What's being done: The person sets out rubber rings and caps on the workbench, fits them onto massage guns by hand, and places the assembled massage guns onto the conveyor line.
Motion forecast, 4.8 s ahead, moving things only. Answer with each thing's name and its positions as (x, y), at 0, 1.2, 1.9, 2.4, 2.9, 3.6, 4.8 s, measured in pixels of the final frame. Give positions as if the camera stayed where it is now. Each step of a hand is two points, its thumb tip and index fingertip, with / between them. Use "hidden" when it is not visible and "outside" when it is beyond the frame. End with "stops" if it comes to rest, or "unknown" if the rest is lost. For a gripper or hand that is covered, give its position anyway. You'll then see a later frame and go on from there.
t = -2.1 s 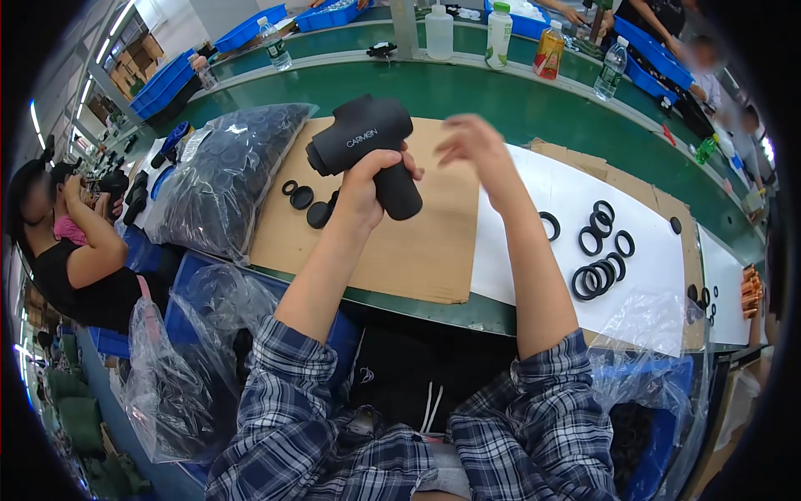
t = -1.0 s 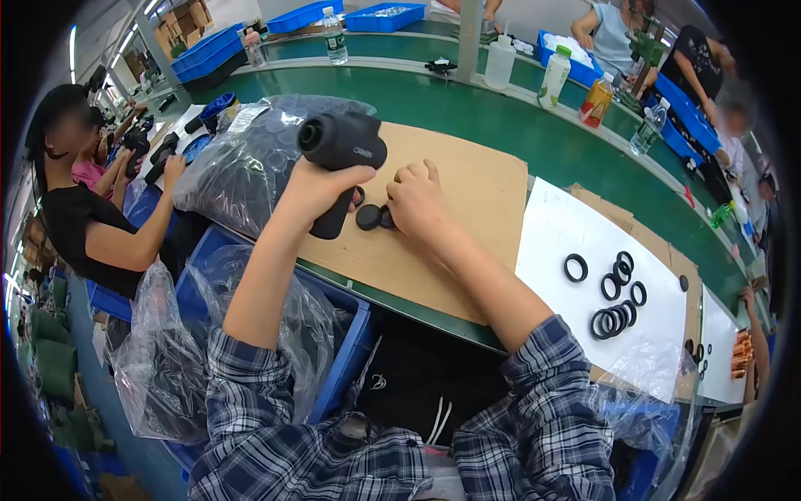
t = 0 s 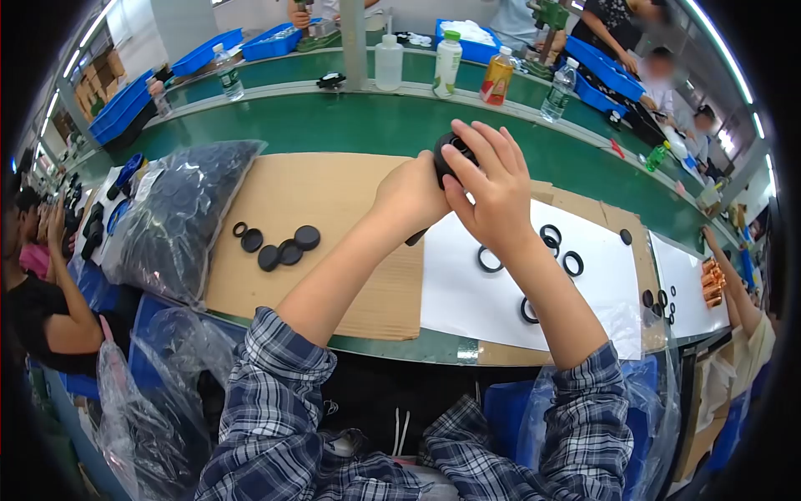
black massage gun: (451, 163) (459, 133) (568, 254) stops
left hand: (457, 188)/(437, 182) (464, 142)/(454, 142) (401, 194)/(399, 191) (390, 200)/(389, 201) stops
right hand: (454, 177)/(448, 153) (448, 123)/(448, 115) outside outside outside outside (396, 280)/(403, 284)

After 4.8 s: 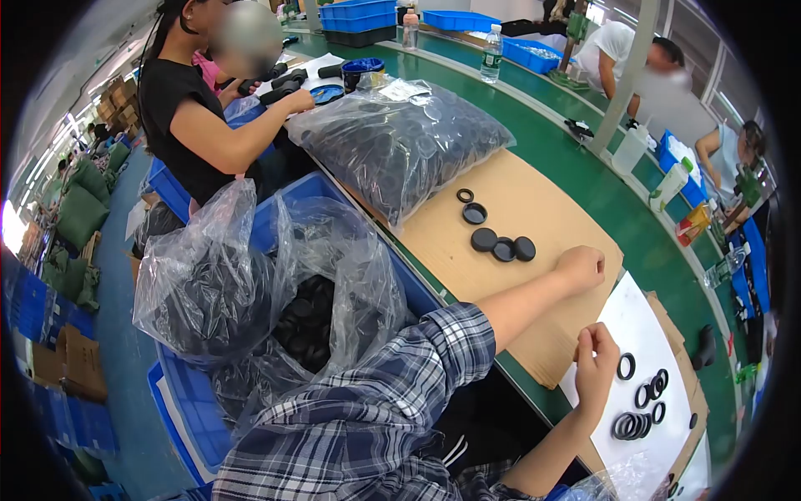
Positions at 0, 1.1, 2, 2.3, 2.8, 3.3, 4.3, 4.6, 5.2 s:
black rubber ring: (626, 366) (626, 366) (626, 366) (624, 365) (632, 360) (627, 354) (638, 356) (647, 366) (640, 374)
right hand: (582, 336)/(583, 342) (552, 346)/(565, 358) (609, 356)/(640, 335) (611, 376)/(639, 360) (620, 367)/(642, 355) (616, 361)/(637, 349) (625, 359)/(643, 354) (634, 367)/(654, 358) (644, 361)/(647, 359)

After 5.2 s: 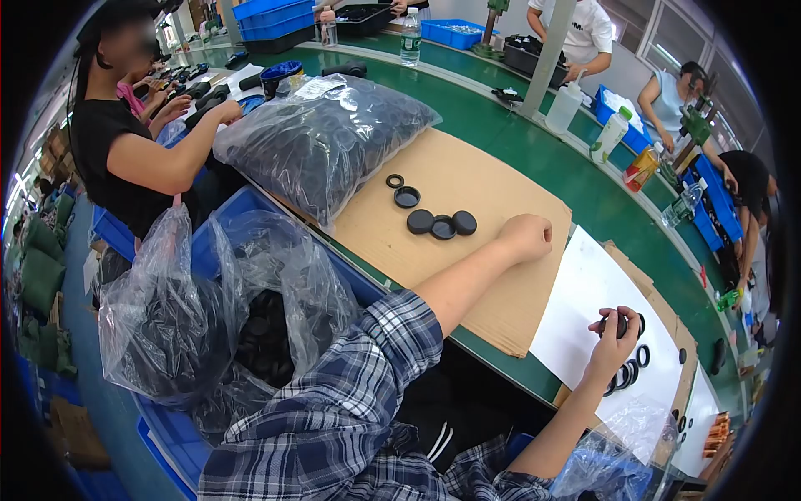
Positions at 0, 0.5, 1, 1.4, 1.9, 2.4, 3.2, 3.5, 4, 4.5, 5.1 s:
black massage gun: (345, 71) (345, 71) (345, 71) (345, 71) (345, 71) (422, 88) (568, 124) (611, 259) (573, 290) (556, 290) (547, 298)
black rubber ring: (613, 326) (605, 326) (608, 325) (595, 319) (596, 319) (601, 313) (630, 296) (629, 298) (615, 320) (615, 322) (606, 332)
left hand: (542, 243)/(542, 242) (543, 244)/(543, 242) (543, 244)/(543, 243) (544, 245)/(543, 243) (547, 245)/(544, 244) (447, 91)/(442, 88) (539, 130)/(536, 145) (609, 270)/(599, 288) (583, 326)/(573, 325) (582, 331)/(574, 330) (576, 344)/(568, 333)
right hand: (614, 312)/(617, 309) (623, 312)/(608, 312) (608, 313)/(614, 304) (586, 328)/(606, 297) (584, 317)/(596, 307) (587, 319)/(606, 306) (630, 304)/(628, 286) (612, 310)/(637, 288) (593, 328)/(618, 305) (595, 327)/(616, 305) (616, 311)/(594, 307)

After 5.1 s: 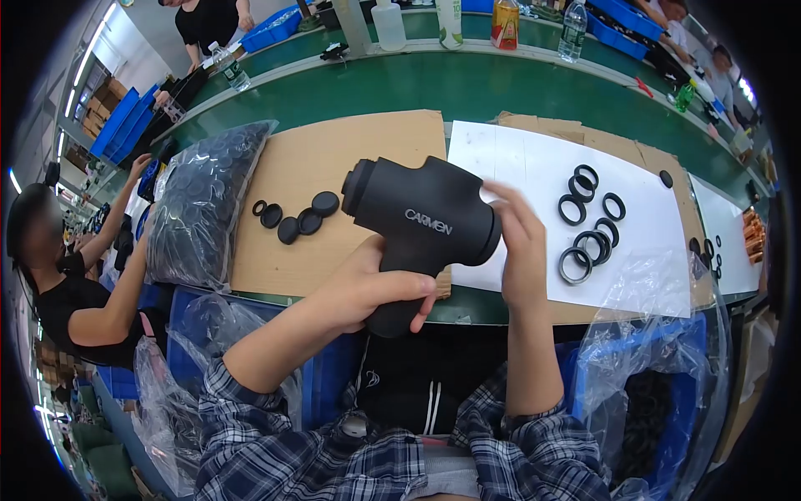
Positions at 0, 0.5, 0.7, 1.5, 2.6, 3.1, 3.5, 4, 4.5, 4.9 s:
black massage gun: (423, 228) (388, 217) (383, 217) (297, 238) (264, 165) (267, 162) (281, 161) (301, 159) (312, 155) (339, 159)
black rubber ring: (492, 234) (454, 217) (456, 211) hidden hidden hidden hidden hidden hidden hidden
black round cap: (325, 203) (325, 203) (325, 203) hidden (342, 186) (354, 182) (367, 192) (377, 199) (398, 205) hidden
left hand: (430, 282)/(439, 263) (404, 258)/(415, 256) (399, 256)/(413, 258) (301, 251)/(294, 227) (288, 145)/(310, 148) (294, 142)/(316, 141) (311, 148)/(331, 147) (328, 146)/(346, 146) (339, 148)/(359, 144) (376, 159)/(374, 147)
right hand: (493, 201)/(470, 210) (441, 229)/(446, 202) (424, 207)/(443, 179) (320, 186)/(315, 212) (328, 213)/(344, 174) (335, 207)/(355, 172) (369, 159)/(370, 190) (377, 181)/(403, 152) (380, 199)/(398, 180) (380, 220)/(384, 158)

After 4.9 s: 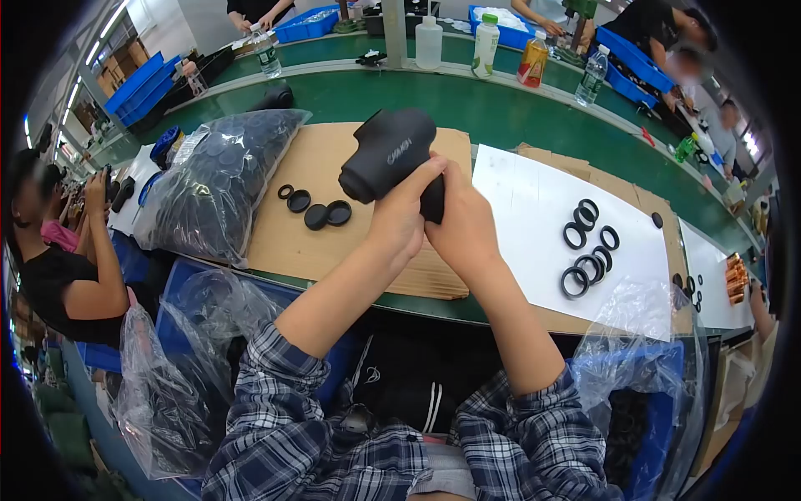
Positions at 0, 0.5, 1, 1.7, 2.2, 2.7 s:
black massage gun: (396, 157) (416, 156) (466, 115) (542, 120) stops
black massage gun: (275, 99) (275, 99) (275, 99) (327, 96) (434, 70) (441, 106)
black rubber ring: (587, 210) (587, 210) (587, 210) (580, 192) (572, 175) (468, 127)
left hand: (439, 162)/(432, 152) (444, 180)/(450, 173) (456, 159)/(441, 148) (311, 104)/(306, 102) (433, 99)/(438, 109) (449, 140)/(454, 159)
right hand: (425, 217)/(438, 163) (422, 244)/(408, 210) (467, 154)/(484, 145) (572, 190)/(577, 174) (569, 178)/(572, 167) (470, 145)/(470, 117)

